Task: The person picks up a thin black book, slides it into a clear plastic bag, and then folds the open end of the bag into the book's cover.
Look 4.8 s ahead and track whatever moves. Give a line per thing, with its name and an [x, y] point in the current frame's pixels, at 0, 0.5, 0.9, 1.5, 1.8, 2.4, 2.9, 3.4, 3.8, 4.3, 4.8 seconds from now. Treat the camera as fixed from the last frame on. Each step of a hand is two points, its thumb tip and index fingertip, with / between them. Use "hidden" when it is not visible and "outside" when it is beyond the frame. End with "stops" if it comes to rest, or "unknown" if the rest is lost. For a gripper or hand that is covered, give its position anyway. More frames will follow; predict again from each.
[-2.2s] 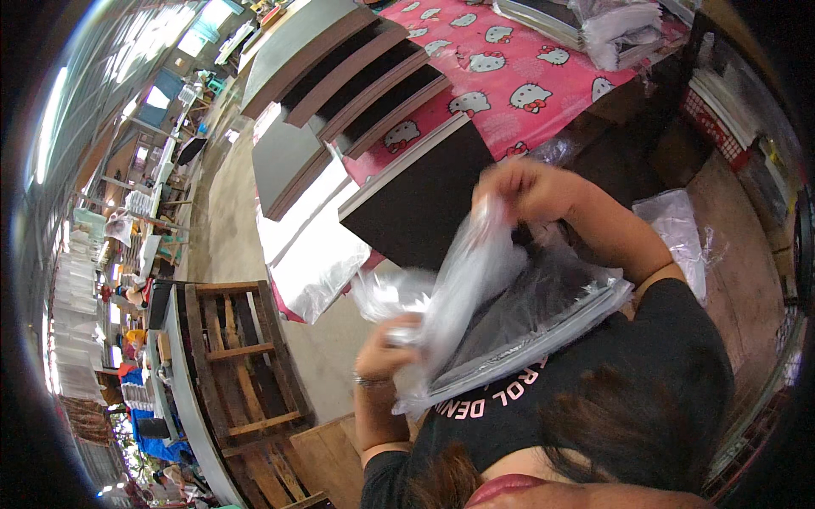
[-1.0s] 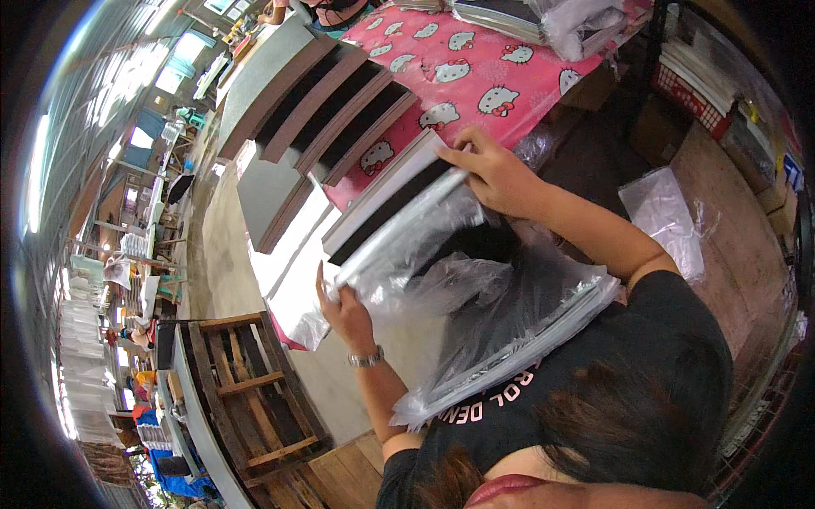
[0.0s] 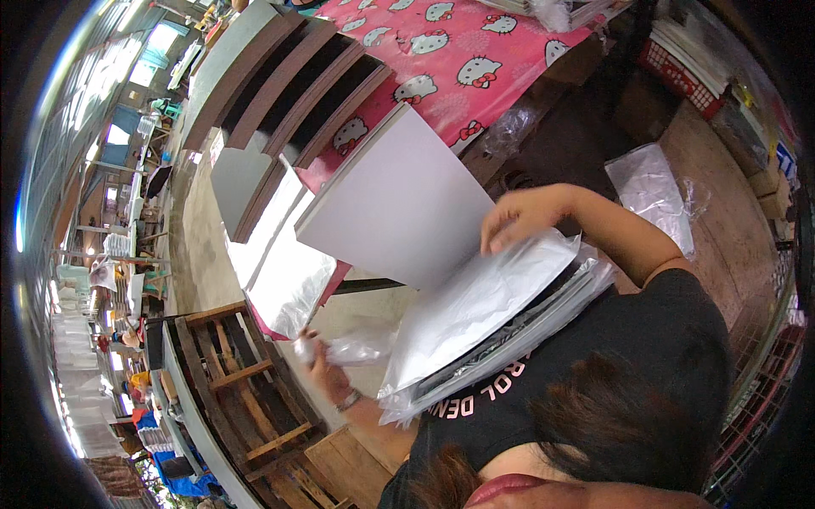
thin black-and-white book: [474, 305] [491, 315] [491, 315] [491, 315] [491, 315] [491, 315] [491, 315] [491, 315] hidden hidden hidden
thin black-and-white book: [395, 201] [395, 201] [395, 201] [395, 201] [395, 201] [395, 201] [391, 202] [406, 248] [456, 287] [491, 309] [491, 309]
clear plastic bag: [474, 308] [492, 318] [492, 318] [492, 318] [492, 318] [492, 318] [492, 318] [492, 318] hidden hidden hidden
clear plastic bag: [346, 347] [359, 296] [364, 284] [407, 270] [429, 248] [396, 284] [392, 237] [400, 268] [445, 284] [491, 314] [491, 314]
left hand: [324, 336]/[311, 325] [370, 279]/[348, 244] [342, 260]/[326, 254] [357, 329]/[358, 304] [383, 336]/[376, 314] [312, 328]/[322, 304] [302, 262]/[298, 248] [316, 303]/[305, 288] [349, 315]/[357, 308] [389, 313]/[390, 308] [359, 294]/[345, 268]
right hand: [497, 249]/[488, 243] [387, 265]/[338, 204] [358, 227]/[369, 223] [431, 206]/[432, 225] [441, 173]/[441, 187] [473, 206]/[472, 212] [439, 137]/[415, 113] [480, 175]/[460, 151] [510, 205]/[473, 160] [499, 206]/[495, 200] [415, 271]/[384, 236]

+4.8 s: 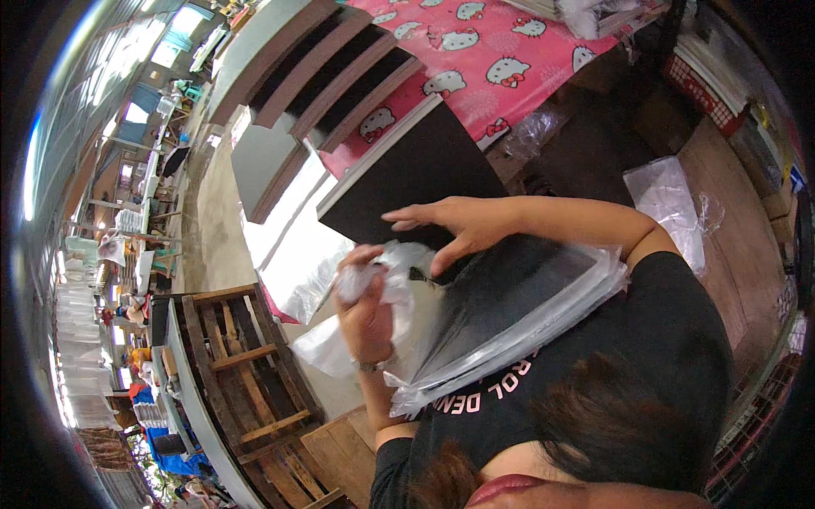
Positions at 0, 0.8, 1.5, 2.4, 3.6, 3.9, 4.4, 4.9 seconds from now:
thin black-and-white book: [414, 185] [414, 185] [414, 185] [414, 185] [419, 204] [461, 253] [502, 303] [502, 303]
clear plastic bag: [372, 299] [407, 260] [413, 257] [417, 283] [413, 236] [449, 268] [501, 306] [501, 306]
left hand: [377, 283]/[364, 257] [380, 235]/[355, 235] [391, 248]/[375, 228] [360, 336]/[371, 307] [339, 270]/[324, 250] [378, 298]/[379, 300] [371, 312]/[366, 309] [375, 257]/[358, 228]
right hand: [434, 265]/[404, 228] [398, 220]/[399, 215] [393, 211]/[393, 209] [478, 206]/[477, 214] [489, 154]/[469, 135] [537, 187]/[515, 176] [518, 194]/[520, 191] [406, 253]/[361, 206]

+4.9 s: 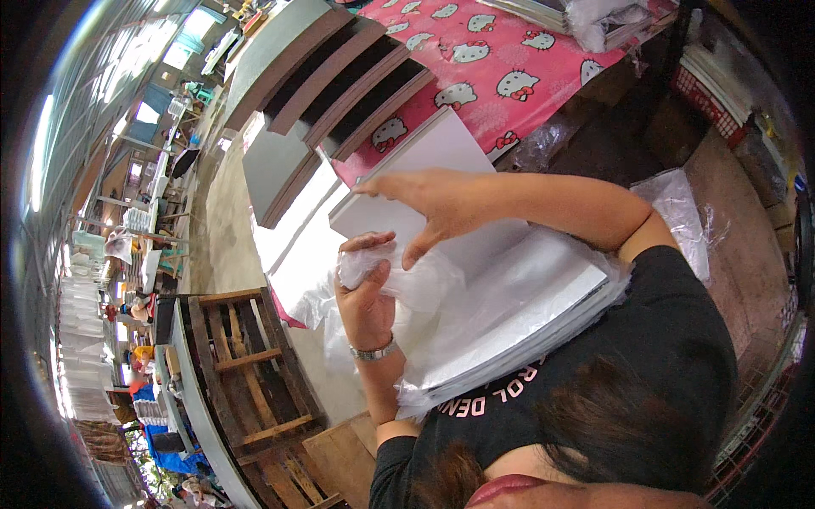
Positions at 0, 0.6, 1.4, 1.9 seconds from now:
clear plastic bag: [395, 282] [413, 269] [403, 297] [456, 240]
left hand: [385, 266]/[369, 239] [393, 246]/[370, 228] [360, 273]/[359, 256] [404, 343]/[408, 316]
right hand: [415, 263]/[372, 217] [393, 208]/[401, 205] [442, 272]/[439, 276] [482, 165]/[472, 174]

